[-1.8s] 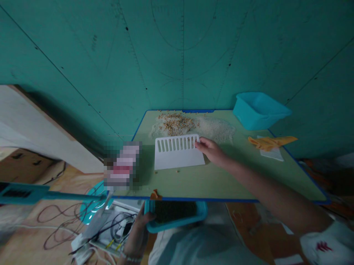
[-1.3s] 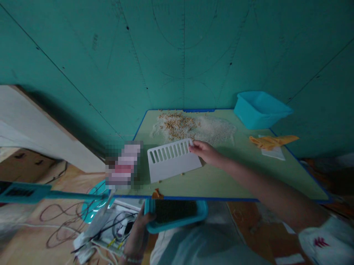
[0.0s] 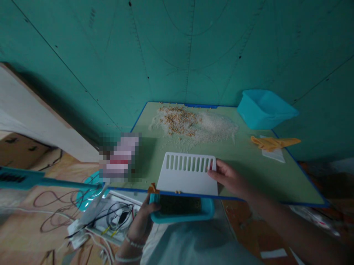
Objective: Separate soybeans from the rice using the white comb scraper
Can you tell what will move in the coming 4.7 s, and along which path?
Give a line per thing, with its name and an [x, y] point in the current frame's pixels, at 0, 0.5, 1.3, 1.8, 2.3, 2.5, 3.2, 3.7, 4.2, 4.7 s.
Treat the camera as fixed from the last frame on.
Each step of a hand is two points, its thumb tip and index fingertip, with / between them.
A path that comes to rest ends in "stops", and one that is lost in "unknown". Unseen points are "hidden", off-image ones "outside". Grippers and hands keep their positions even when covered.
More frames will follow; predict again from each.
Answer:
white comb scraper: [189, 174] [188, 179] [211, 121] [204, 130] [201, 137] [201, 136] [195, 146] [194, 154] [200, 159] [252, 174]
shallow teal tray with beans: [182, 207] [182, 207] hidden hidden [182, 209] [183, 208] [183, 209] [183, 208] [189, 209] [200, 209]
right hand: [206, 173]/[205, 170] [208, 180]/[203, 174] [222, 126]/[222, 120] [217, 132]/[217, 128] [215, 139]/[214, 134] [215, 139]/[214, 135] [210, 148]/[209, 143] [210, 155]/[208, 151] [216, 160]/[214, 155] [272, 182]/[266, 174]

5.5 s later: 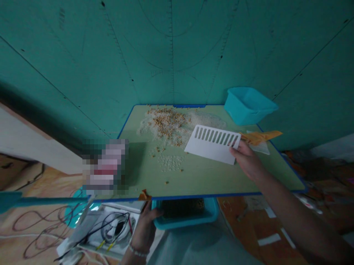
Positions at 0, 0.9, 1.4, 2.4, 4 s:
white comb scraper: [213, 144] [202, 164] [196, 164] [191, 176] [171, 143]
right hand: [227, 147]/[227, 140] [219, 165]/[217, 161] [213, 167]/[210, 164] [210, 175]/[205, 172] [186, 143]/[184, 139]

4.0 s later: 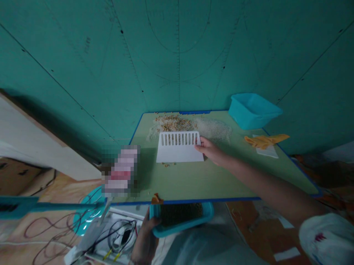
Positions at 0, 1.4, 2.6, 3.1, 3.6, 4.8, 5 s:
white comb scraper: [180, 147] [193, 174] [179, 165] [186, 174] [192, 179] [209, 137] [207, 137]
shallow teal tray with beans: hidden [188, 215] [176, 216] [181, 216] [184, 216] hidden hidden
right hand: [194, 147]/[192, 143] [210, 172]/[206, 167] [194, 161]/[194, 158] [204, 171]/[201, 168] [210, 179]/[207, 174] [218, 145]/[219, 139] [217, 142]/[217, 136]

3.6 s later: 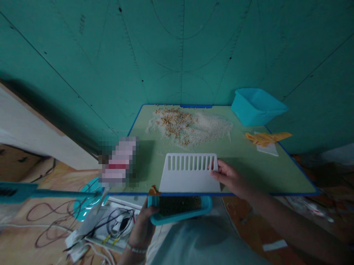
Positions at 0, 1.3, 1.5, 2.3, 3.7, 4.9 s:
white comb scraper: [190, 173] [209, 131] [207, 132] [200, 137] [195, 147] [189, 161]
right hand: [209, 173]/[205, 168] [218, 140]/[219, 135] [218, 137]/[218, 131] [213, 140]/[211, 134] [209, 150]/[208, 146] [204, 164]/[201, 159]

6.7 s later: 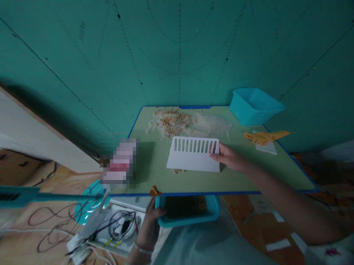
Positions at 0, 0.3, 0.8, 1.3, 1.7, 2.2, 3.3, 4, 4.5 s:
white comb scraper: [194, 154] [193, 157] [192, 163] [190, 176] [186, 174] [197, 151] [213, 131] [203, 133] [202, 133]
right hand: [208, 156]/[208, 152] [208, 159]/[206, 155] [207, 165]/[204, 159] [206, 175]/[205, 172] [203, 176]/[202, 174] [206, 160]/[209, 160] [222, 138]/[222, 136] [216, 138]/[215, 136] [214, 137]/[214, 136]

